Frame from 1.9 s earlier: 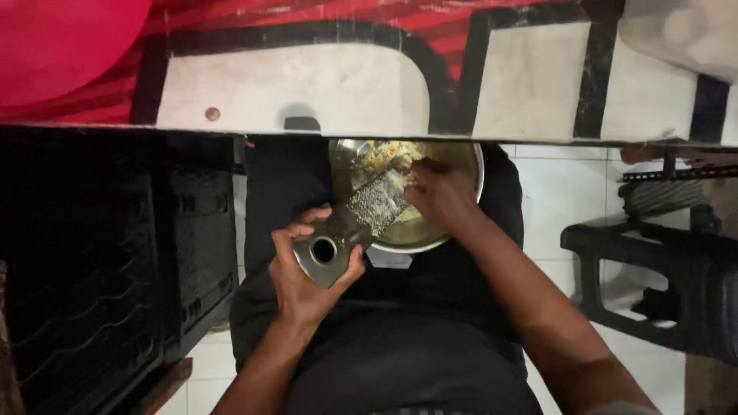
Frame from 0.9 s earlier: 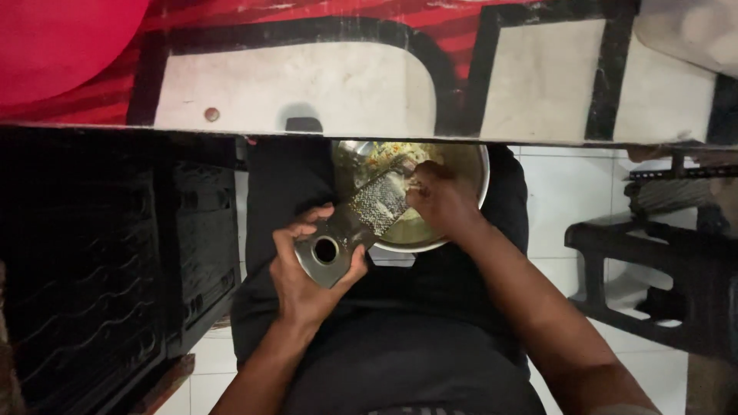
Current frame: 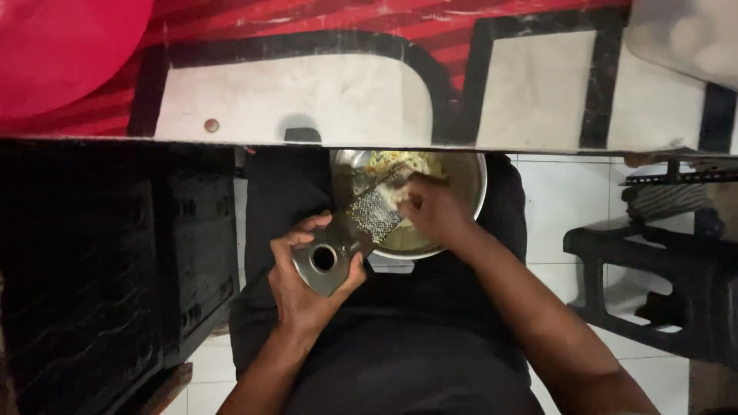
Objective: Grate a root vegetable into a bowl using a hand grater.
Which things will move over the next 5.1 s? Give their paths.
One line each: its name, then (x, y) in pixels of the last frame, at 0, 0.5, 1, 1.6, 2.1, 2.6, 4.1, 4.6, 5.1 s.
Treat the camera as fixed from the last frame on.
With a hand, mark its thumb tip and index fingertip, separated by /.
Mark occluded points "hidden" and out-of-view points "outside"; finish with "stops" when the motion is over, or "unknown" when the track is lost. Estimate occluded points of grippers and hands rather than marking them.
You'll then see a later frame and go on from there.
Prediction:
pale root vegetable piece: (399, 196) (405, 189) (399, 192) (406, 197) (390, 219) (413, 185) (414, 186) (399, 201) (396, 201)
right hand: (402, 207)/(407, 199) (410, 198)/(415, 189) (404, 203)/(407, 187) (409, 205)/(409, 194) (399, 228)/(400, 211) (414, 193)/(421, 183) (421, 192)/(420, 181) (406, 212)/(401, 189) (405, 214)/(403, 199)

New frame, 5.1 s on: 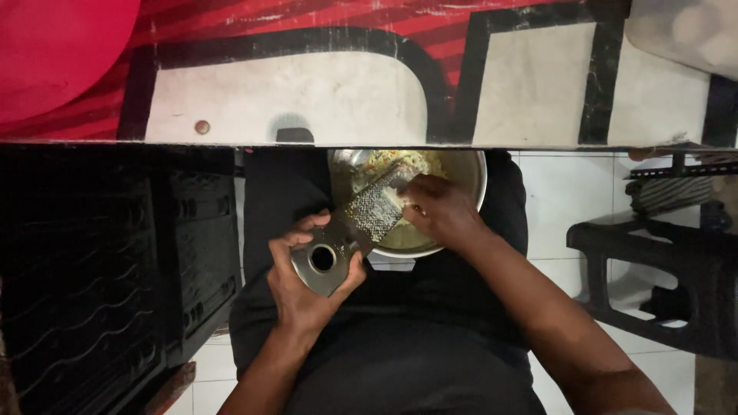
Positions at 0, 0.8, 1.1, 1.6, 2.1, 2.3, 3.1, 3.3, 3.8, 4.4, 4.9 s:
pale root vegetable piece: (397, 198) (390, 198) (394, 187) (394, 196) (402, 182) (401, 180) (406, 190) (399, 202) (406, 191) (394, 193) (408, 174)
right hand: (406, 212)/(404, 196) (401, 210)/(399, 194) (403, 201)/(405, 186) (402, 204)/(398, 188) (406, 196)/(395, 170) (409, 198)/(394, 172) (412, 195)/(412, 180) (402, 214)/(400, 192) (412, 195)/(412, 181) (397, 197)/(393, 180) (415, 173)/(412, 156)

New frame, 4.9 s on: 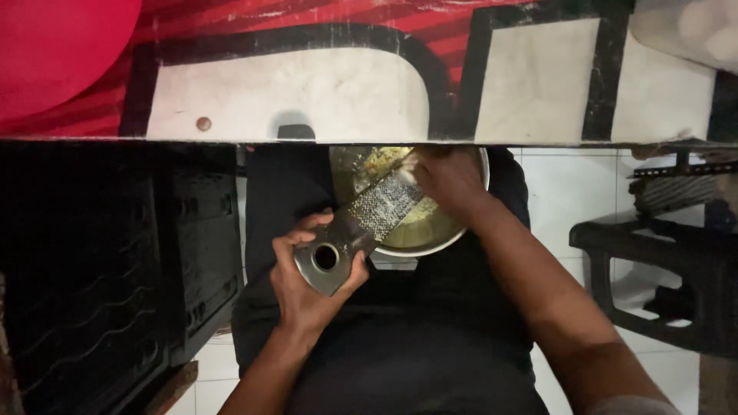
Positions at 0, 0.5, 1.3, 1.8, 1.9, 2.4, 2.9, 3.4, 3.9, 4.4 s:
pale root vegetable piece: (408, 171) (409, 175) (407, 195) (404, 195) (407, 193) (409, 190) (417, 180) (410, 185) (397, 194) (388, 180)
right hand: (415, 169)/(412, 152) (410, 183)/(409, 171) (411, 202)/(414, 187) (407, 202)/(410, 193) (411, 197)/(416, 182) (413, 195)/(419, 184) (421, 186)/(424, 176) (414, 191)/(416, 171) (399, 200)/(399, 190) (393, 185)/(395, 172)

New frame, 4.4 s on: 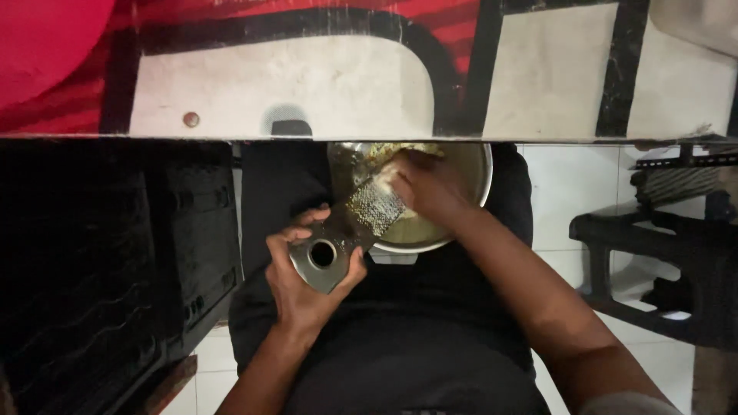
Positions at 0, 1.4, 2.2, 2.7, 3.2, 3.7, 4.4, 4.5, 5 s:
pale root vegetable piece: (387, 176) (404, 190) (400, 185) (406, 169) (402, 166) (401, 176) (412, 171) (402, 180) (406, 176)
right hand: (393, 182)/(394, 168) (407, 199)/(407, 187) (401, 194)/(405, 173) (408, 173)/(414, 163) (408, 173)/(413, 162) (405, 181)/(412, 172) (415, 178)/(421, 172) (406, 187)/(412, 175) (410, 180)/(417, 172)

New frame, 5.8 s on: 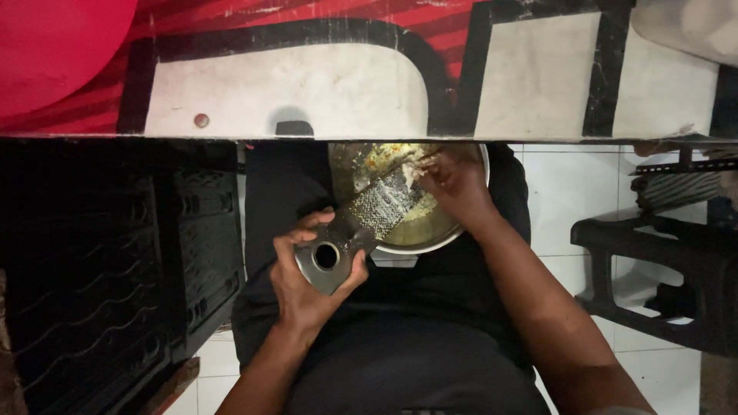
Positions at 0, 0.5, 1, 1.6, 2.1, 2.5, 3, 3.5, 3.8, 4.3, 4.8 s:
pale root vegetable piece: (412, 174) (414, 179) (404, 206) (396, 202) (399, 193) (396, 192) (405, 177) (410, 182) (411, 183) (405, 181) (405, 198)
right hand: (422, 178)/(423, 165) (418, 189)/(410, 165) (412, 214)/(413, 196) (401, 214)/(401, 201) (403, 200)/(408, 188) (405, 197)/(411, 191) (412, 183)/(414, 177) (421, 193)/(416, 180) (419, 194)/(418, 180) (415, 196)/(416, 180) (411, 205)/(411, 191)

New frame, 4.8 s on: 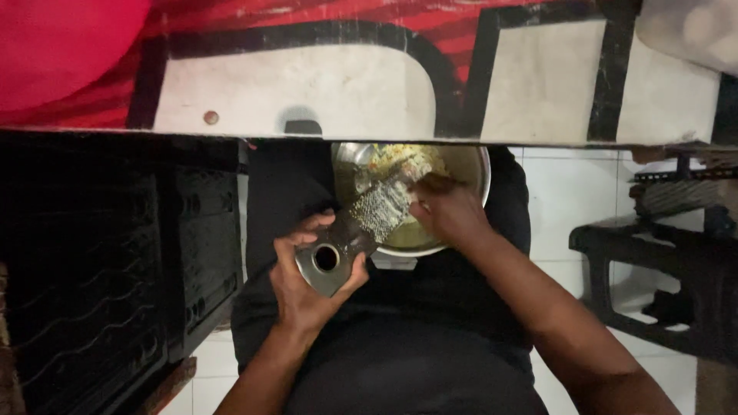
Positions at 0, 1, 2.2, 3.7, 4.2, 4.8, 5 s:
pale root vegetable piece: (407, 198) (402, 217) (393, 194) (411, 178) (410, 188) (411, 184) (408, 174)
right hand: (412, 206)/(412, 191) (413, 228)/(408, 213) (401, 202)/(405, 192) (416, 191)/(425, 186) (412, 204)/(418, 189) (416, 192)/(420, 180) (421, 182)/(422, 163)

